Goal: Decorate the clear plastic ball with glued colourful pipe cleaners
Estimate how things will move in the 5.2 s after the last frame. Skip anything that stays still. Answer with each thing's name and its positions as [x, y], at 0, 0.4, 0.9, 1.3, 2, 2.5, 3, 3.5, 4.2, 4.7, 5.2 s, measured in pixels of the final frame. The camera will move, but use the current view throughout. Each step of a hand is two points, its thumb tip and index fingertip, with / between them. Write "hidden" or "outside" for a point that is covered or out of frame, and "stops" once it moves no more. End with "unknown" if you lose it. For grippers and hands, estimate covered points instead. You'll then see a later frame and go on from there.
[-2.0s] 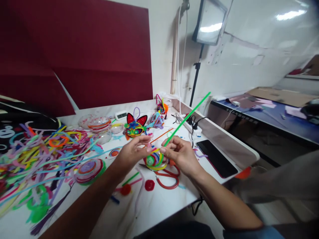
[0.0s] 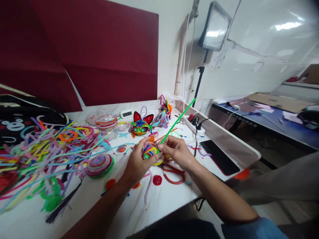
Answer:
long green pipe cleaner: [178, 121] [182, 120] [174, 121] [199, 134] [209, 164] [207, 169] [202, 183] [194, 189] [191, 190] stops
left hand: [157, 155]/[151, 138] [158, 155]/[152, 140] [156, 155]/[153, 143] [156, 154]/[153, 144] [155, 154]/[154, 147] [154, 154]/[154, 147] [154, 154]/[153, 146] [151, 153]/[151, 145] [154, 152]/[153, 147] stops
right hand: [157, 147]/[161, 147] [157, 150]/[164, 150] [157, 152]/[162, 147] [159, 152]/[163, 147] [163, 153]/[161, 152] [163, 153]/[161, 153] [163, 157]/[160, 158] [161, 161]/[157, 164] stops

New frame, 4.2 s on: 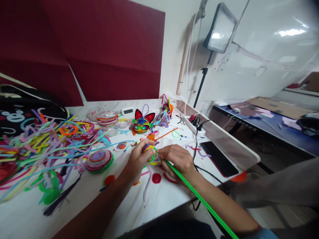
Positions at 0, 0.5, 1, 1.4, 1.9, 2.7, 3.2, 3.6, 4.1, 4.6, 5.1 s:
clear ball wrapped in colourful pipe cleaners: [151, 154] [152, 154] [152, 154] [153, 155] [152, 156] [152, 154] [153, 154] [152, 154] [148, 154] [145, 150] [145, 148]
long green pipe cleaner: [191, 189] [192, 188] [190, 188] [194, 190] [199, 191] [161, 156] [157, 153] [156, 152] [154, 149] [148, 145] [149, 146]
left hand: [155, 150]/[154, 145] [154, 150]/[153, 144] [155, 150]/[154, 146] [155, 150]/[154, 148] [155, 150]/[151, 151] [153, 150]/[149, 151] [153, 149]/[148, 149] [152, 148]/[147, 149] [149, 145]/[145, 147] [143, 141]/[144, 138] [141, 141]/[145, 138]
right hand: [162, 158]/[158, 163] [162, 157]/[159, 161] [161, 158]/[158, 161] [162, 160]/[159, 162] [162, 163]/[158, 162] [163, 161]/[164, 161] [161, 155]/[162, 154] [158, 155]/[160, 156] [155, 154]/[161, 152] [151, 150]/[155, 147] [150, 152]/[155, 149]

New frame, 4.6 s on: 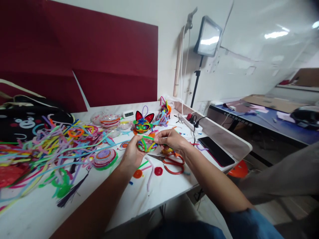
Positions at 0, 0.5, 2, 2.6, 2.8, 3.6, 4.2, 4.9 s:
clear ball wrapped in colourful pipe cleaners: [147, 144] [147, 143] [144, 135] [144, 133] [139, 132] [136, 133] stops
long green pipe cleaner: [149, 139] [149, 139] [149, 135] [157, 146] [156, 145] [151, 145] [150, 144] [143, 141]
yellow hot glue gun: [168, 153] [168, 153] [168, 153] [168, 153] [168, 153] [173, 149] [178, 142] [189, 127]
left hand: [144, 136]/[145, 134] [143, 136]/[146, 134] [155, 138]/[144, 127] [154, 140]/[142, 126] [150, 135]/[138, 123] [151, 143]/[132, 120] [152, 145]/[131, 120] [147, 144]/[132, 122]
right hand: [152, 142]/[155, 141] [151, 143]/[156, 142] [153, 141]/[154, 141] [163, 142]/[159, 140] [181, 140]/[179, 139] [182, 153]/[179, 147] [186, 144]/[184, 140] [193, 143]/[190, 133]

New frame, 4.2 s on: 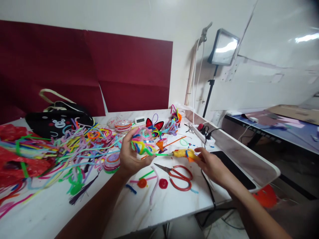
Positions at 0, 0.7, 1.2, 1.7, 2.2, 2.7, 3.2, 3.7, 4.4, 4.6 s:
clear ball wrapped in colourful pipe cleaners: [143, 142] [143, 143] [148, 149] stops
long green pipe cleaner: [156, 155] [150, 150] [155, 158] [157, 159] stops
yellow hot glue gun: [186, 154] [198, 141] [196, 156] [198, 158] [198, 160] [198, 161] [197, 160] [197, 159] [199, 160] [202, 158]
left hand: [158, 157]/[139, 129] [154, 154]/[141, 130] [154, 159]/[148, 134] [156, 162]/[151, 136] stops
right hand: [195, 157]/[193, 152] [201, 159]/[199, 146] [191, 168]/[200, 156] [196, 172]/[203, 158] [199, 173]/[199, 163] [202, 173]/[198, 166] [202, 172]/[198, 165] [201, 172]/[196, 164] [201, 173]/[199, 163] [199, 171]/[205, 156]

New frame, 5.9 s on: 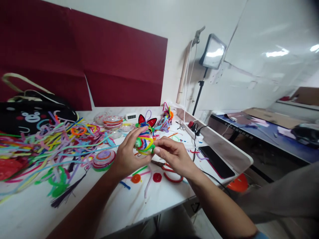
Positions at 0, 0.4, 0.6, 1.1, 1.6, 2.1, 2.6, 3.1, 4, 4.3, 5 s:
clear ball wrapped in colourful pipe cleaners: [145, 143] [144, 141] [141, 135] [139, 117] [142, 119] [147, 122] [148, 123] [149, 123] [149, 120] stops
long green pipe cleaner: [150, 148] [149, 149] [145, 143] [138, 150] [131, 150] [133, 150] [132, 149] stops
left hand: [149, 151]/[147, 129] [148, 150]/[146, 127] [147, 145]/[142, 120] [149, 125]/[138, 103] [148, 124]/[141, 110] [152, 128]/[147, 113] [151, 128]/[146, 112] stops
right hand: [154, 149]/[150, 147] [152, 145]/[152, 148] [150, 138]/[151, 140] [150, 112]/[153, 117] [152, 114]/[154, 119] [156, 117]/[158, 121] stops

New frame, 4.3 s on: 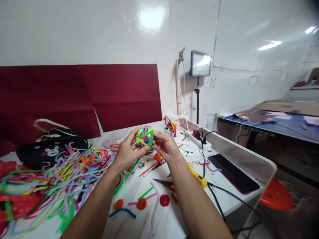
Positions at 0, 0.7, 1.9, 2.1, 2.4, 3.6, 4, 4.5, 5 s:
long green pipe cleaner: [131, 168] [130, 170] [130, 172] [128, 173] [128, 172] [131, 168] [130, 168] [128, 171] [146, 143]

